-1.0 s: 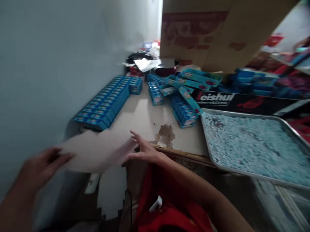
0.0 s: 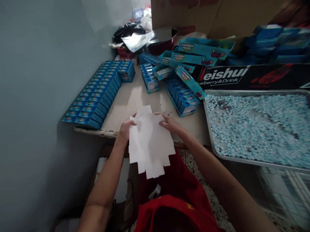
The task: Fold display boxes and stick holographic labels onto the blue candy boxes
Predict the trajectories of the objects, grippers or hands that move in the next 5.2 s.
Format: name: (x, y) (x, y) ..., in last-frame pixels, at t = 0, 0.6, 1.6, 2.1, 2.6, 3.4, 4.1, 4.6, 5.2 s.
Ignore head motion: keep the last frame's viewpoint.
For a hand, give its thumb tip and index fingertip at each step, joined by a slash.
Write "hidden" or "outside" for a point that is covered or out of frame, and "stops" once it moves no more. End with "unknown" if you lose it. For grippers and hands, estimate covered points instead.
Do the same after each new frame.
blue display box with white inside: (151, 142) (156, 142) (160, 144) (145, 136) (146, 128) (144, 130) (150, 127) (152, 120) (150, 126)
left hand: (136, 125)/(140, 113) (143, 110)/(144, 112) (148, 121)/(148, 120) (148, 117)/(150, 110) (148, 133)/(145, 139) (147, 142)/(144, 139) (145, 138)/(147, 137) (146, 111)/(147, 114) (143, 124)/(141, 127)
right hand: (159, 123)/(153, 116) (158, 114)/(157, 113) (151, 115)/(154, 117) unknown

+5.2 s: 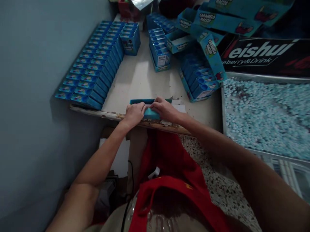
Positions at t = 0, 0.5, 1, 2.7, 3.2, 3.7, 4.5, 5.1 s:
blue display box with white inside: (152, 110) (156, 111) (156, 111) (156, 120) (156, 121) (155, 121) (159, 125) (158, 118)
left hand: (148, 107)/(146, 110) (147, 119)/(144, 118) (152, 119)/(143, 119) (146, 104)/(147, 97) (147, 104)/(149, 98) (146, 103)/(147, 96) (148, 107)/(151, 106) (148, 101)/(149, 92)
right hand: (152, 108)/(149, 109) (154, 118)/(154, 119) (158, 121)/(158, 121) (165, 105)/(162, 95) (160, 105)/(158, 103) (159, 104)/(152, 103) (162, 104)/(158, 104) (166, 99)/(161, 97)

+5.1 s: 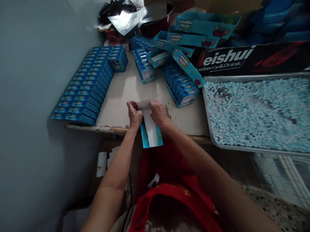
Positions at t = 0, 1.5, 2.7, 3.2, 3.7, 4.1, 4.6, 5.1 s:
blue display box with white inside: (150, 126) (147, 129) (147, 114) (147, 115) (141, 111) (114, 83) (95, 75) (95, 75)
left hand: (140, 112)/(139, 103) (139, 112)/(140, 108) (149, 123)/(143, 123) (149, 124)/(142, 124) (131, 112)/(122, 107) (106, 105)/(109, 103) (74, 116)/(81, 114) (62, 138)/(70, 139)

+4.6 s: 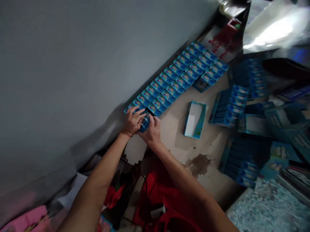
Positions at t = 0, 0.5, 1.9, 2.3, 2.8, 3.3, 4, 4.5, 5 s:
blue display box with white inside: (195, 120) (195, 120) (195, 120) (195, 120) (195, 120) (197, 127) (190, 123) (195, 122) (218, 160)
bunch of three blue candy boxes: (144, 121) (151, 130) (199, 114) (199, 114) (199, 114) (199, 114) (199, 114) (201, 111) (220, 147)
bunch of three blue candy boxes: (159, 105) (159, 105) (159, 105) (161, 104) (177, 136) (190, 133) (191, 127) (192, 131) (215, 169)
left hand: (144, 119)/(147, 116) (130, 134)/(132, 133) (161, 106)/(164, 99) (158, 105)/(163, 103) (171, 137)/(169, 126) (190, 138)/(186, 125) (190, 113)/(183, 111) (203, 115)/(197, 112) unknown
right hand: (139, 130)/(148, 115) (147, 139)/(153, 119) (160, 121)/(169, 105) (157, 107)/(163, 97) (169, 143)/(179, 128) (184, 138)/(192, 127) (193, 133)/(202, 120) unknown

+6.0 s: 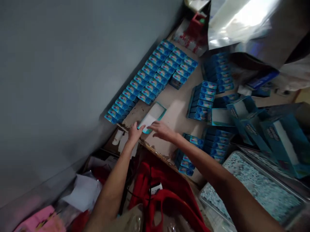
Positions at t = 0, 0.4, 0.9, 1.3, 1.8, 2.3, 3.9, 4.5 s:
bunch of three blue candy boxes: (149, 94) (149, 94) (149, 94) (149, 94) (146, 95) (154, 113) (159, 109) (159, 109)
bunch of three blue candy boxes: (160, 78) (160, 78) (160, 78) (160, 78) (160, 78) (160, 78) (144, 128) (155, 129)
left hand: (143, 125)/(140, 123) (147, 130)/(148, 127) (147, 129)/(148, 128) (150, 133)/(150, 128) (142, 123)/(139, 120) (139, 124)/(142, 123) unknown
right hand: (153, 132)/(148, 128) (155, 117)/(152, 115) (152, 120)/(147, 118) (141, 98)/(148, 85) (143, 102)/(145, 87) (153, 119)/(157, 103) (144, 136)/(145, 120) (149, 137)/(147, 129)

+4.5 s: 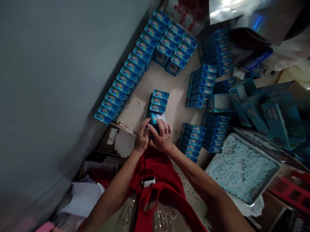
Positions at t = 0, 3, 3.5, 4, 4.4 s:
blue display box with white inside: (156, 116) (240, 140) (249, 141) stops
bunch of three blue candy boxes: (190, 153) (190, 153) (190, 153) (216, 156) (214, 157)
bunch of three blue candy boxes: (159, 101) (239, 123) (249, 128) stops
bunch of three blue candy boxes: (156, 124) (242, 148) (252, 153) stops
left hand: (148, 129)/(150, 120) (228, 120)/(219, 112) (228, 114)/(218, 108) (180, 151)/(179, 149) (186, 157)/(185, 148)
right hand: (150, 134)/(146, 125) (262, 140)/(240, 131) (271, 154)/(277, 147) (207, 133)/(200, 129) (186, 130)/(190, 126)

